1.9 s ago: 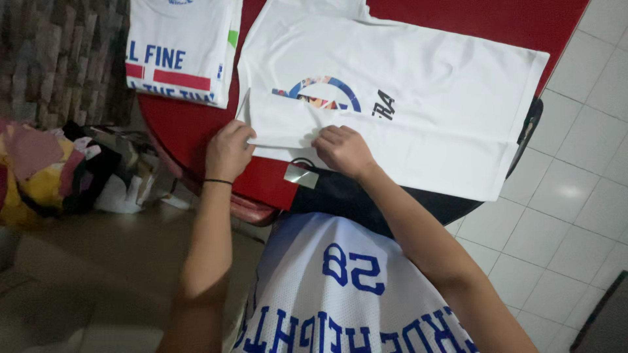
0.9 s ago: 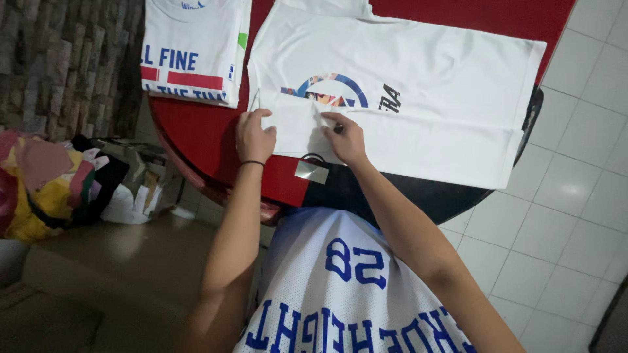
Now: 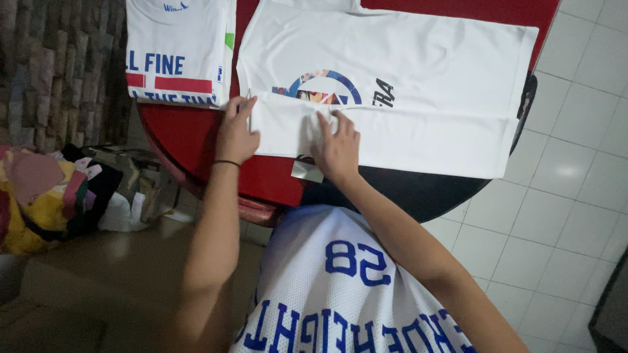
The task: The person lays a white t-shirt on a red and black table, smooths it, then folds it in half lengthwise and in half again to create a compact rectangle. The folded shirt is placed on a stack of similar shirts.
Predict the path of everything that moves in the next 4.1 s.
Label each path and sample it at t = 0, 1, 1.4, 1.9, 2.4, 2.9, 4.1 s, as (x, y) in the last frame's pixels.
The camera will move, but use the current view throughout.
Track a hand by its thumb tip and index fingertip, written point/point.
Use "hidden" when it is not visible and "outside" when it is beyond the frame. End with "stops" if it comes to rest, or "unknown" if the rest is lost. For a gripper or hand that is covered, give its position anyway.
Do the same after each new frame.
white t-shirt with round blue logo: (385, 90) (374, 91) (377, 92) (375, 90) (369, 91) stops
left hand: (257, 133)/(259, 99) (286, 117)/(274, 87) (239, 109)/(230, 105) (241, 109)/(235, 108) (299, 128)/(281, 98) (300, 129)/(279, 100) (319, 130)/(307, 102)
right hand: (316, 148)/(320, 112) (317, 159)/(328, 125) (333, 161)/(344, 129) (337, 161)/(346, 129) (383, 146)/(404, 118) (395, 149)/(416, 121) (361, 153)/(372, 123)

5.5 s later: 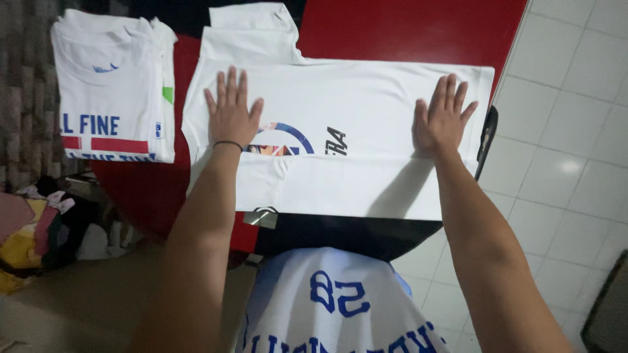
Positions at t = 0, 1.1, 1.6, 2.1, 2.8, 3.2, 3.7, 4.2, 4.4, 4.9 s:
left hand: (265, 102)/(247, 71) (300, 105)/(285, 71) (300, 102)/(285, 68) (267, 49)/(245, 24) outside (313, 103)/(303, 65) (260, 65)/(231, 36) (278, 18)/outside (298, 30)/outside (330, 105)/(318, 72)
right hand: (416, 99)/(443, 77) (372, 111)/(385, 79) (371, 115)/(382, 82) (436, 80)/(462, 55) (442, 63)/(452, 38) (340, 114)/(344, 84) (423, 86)/(448, 62) (424, 86)/(449, 62) (425, 86)/(449, 62) (344, 110)/(350, 79)

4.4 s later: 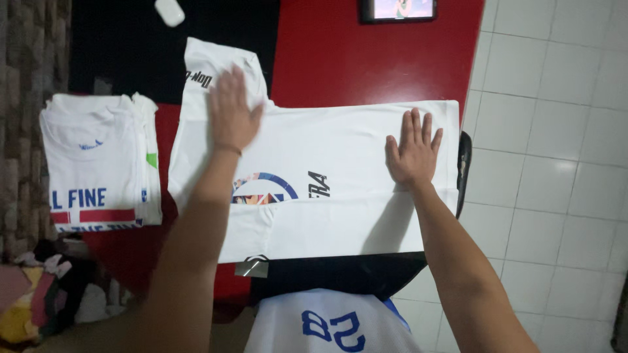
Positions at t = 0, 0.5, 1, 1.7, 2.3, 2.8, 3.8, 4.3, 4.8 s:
white t-shirt with round blue logo: (314, 178) (314, 178) (314, 178) (313, 183) (305, 208) (308, 232) (307, 228) (306, 228) (300, 200)
left hand: (260, 101)/(236, 70) (301, 163)/(286, 133) (230, 129)/(202, 107) (202, 72)/(193, 65) (154, 209)/(153, 202) (176, 293)/(174, 283) (179, 281)/(176, 276) (169, 261)/(167, 254) (132, 105)/(126, 101)
right hand: (389, 137)/(410, 112) (315, 166)/(317, 137) (398, 127)/(417, 103) (422, 125)/(427, 109) (440, 194)/(441, 186) (442, 244)/(434, 238) (415, 253)/(415, 247) (427, 233)/(429, 226) (461, 126)/(453, 123)

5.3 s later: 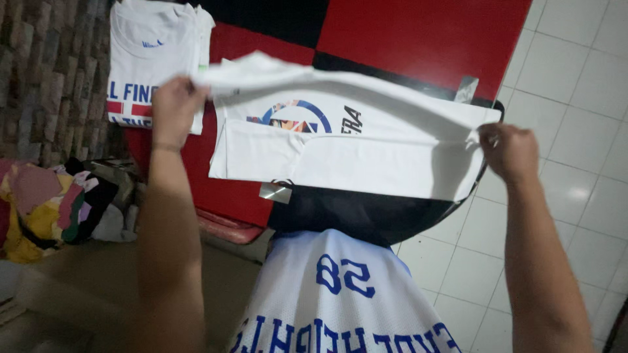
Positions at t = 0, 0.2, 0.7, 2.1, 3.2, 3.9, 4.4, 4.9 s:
white t-shirt with round blue logo: (349, 127) (342, 145) (342, 159) (342, 156) (340, 157) (344, 156) stops
left hand: (208, 92)/(207, 86) (214, 154)/(214, 147) (209, 190)/(208, 184) (213, 101)/(208, 91) (225, 104)/(219, 94) (230, 100)/(225, 101) (219, 91)/(220, 93) (219, 96)/(214, 89)
right hand: (484, 138)/(483, 133) (467, 169)/(464, 162) (472, 181)/(470, 175) (459, 191)/(459, 182) (465, 190)/(460, 184) stops

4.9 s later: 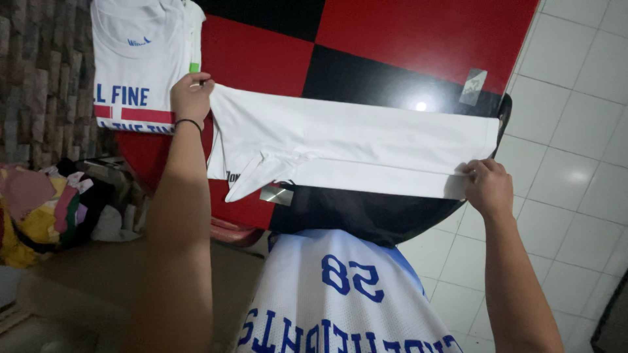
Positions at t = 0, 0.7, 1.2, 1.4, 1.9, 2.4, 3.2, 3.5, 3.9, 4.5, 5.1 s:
left hand: (216, 85)/(211, 78) (221, 88)/(214, 72) (224, 93)/(220, 74) (223, 93)/(214, 71) (290, 125)/(295, 119) (311, 153)/(316, 127) (342, 160)/(338, 156) (355, 161)/(354, 155) (357, 132)/(352, 132) (383, 174)/(391, 141) (382, 178)/(383, 139)
right hand: (473, 178)/(468, 170) (485, 155)/(496, 152) (480, 144)/(492, 151) (488, 145)/(494, 151) (403, 141)/(408, 126) (400, 152)/(420, 126) (444, 177)/(447, 174) (432, 175)/(435, 167) (446, 137)/(448, 135) (447, 145)/(449, 143) (456, 135)/(460, 136)

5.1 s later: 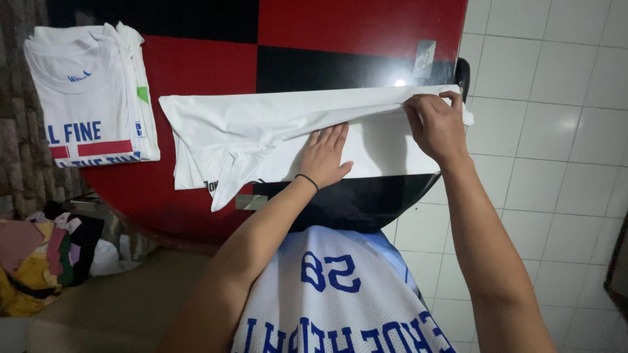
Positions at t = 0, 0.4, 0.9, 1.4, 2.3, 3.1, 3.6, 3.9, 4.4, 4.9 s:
white t-shirt with round blue logo: (314, 136) (314, 134) (318, 134) (312, 134) (306, 136) (306, 135) (312, 137) (303, 114) (305, 124) (305, 144)
left hand: (350, 162)/(343, 124) (368, 162)/(372, 127) (357, 156)/(344, 129) (288, 142)/(283, 137) (292, 146)/(291, 136) (247, 178)/(233, 152) (220, 165)/(210, 163) (149, 36)/(141, 26) (179, 108)/(184, 101) (216, 198)/(220, 188)
right hand: (408, 107)/(412, 107) (408, 110)/(411, 110) (408, 130)/(407, 129) (426, 139)/(421, 133) (408, 133)/(399, 123) (417, 154)/(418, 137) (445, 129)/(446, 128) (474, 54)/(466, 48) (452, 105)/(451, 103) (445, 140)/(444, 138)

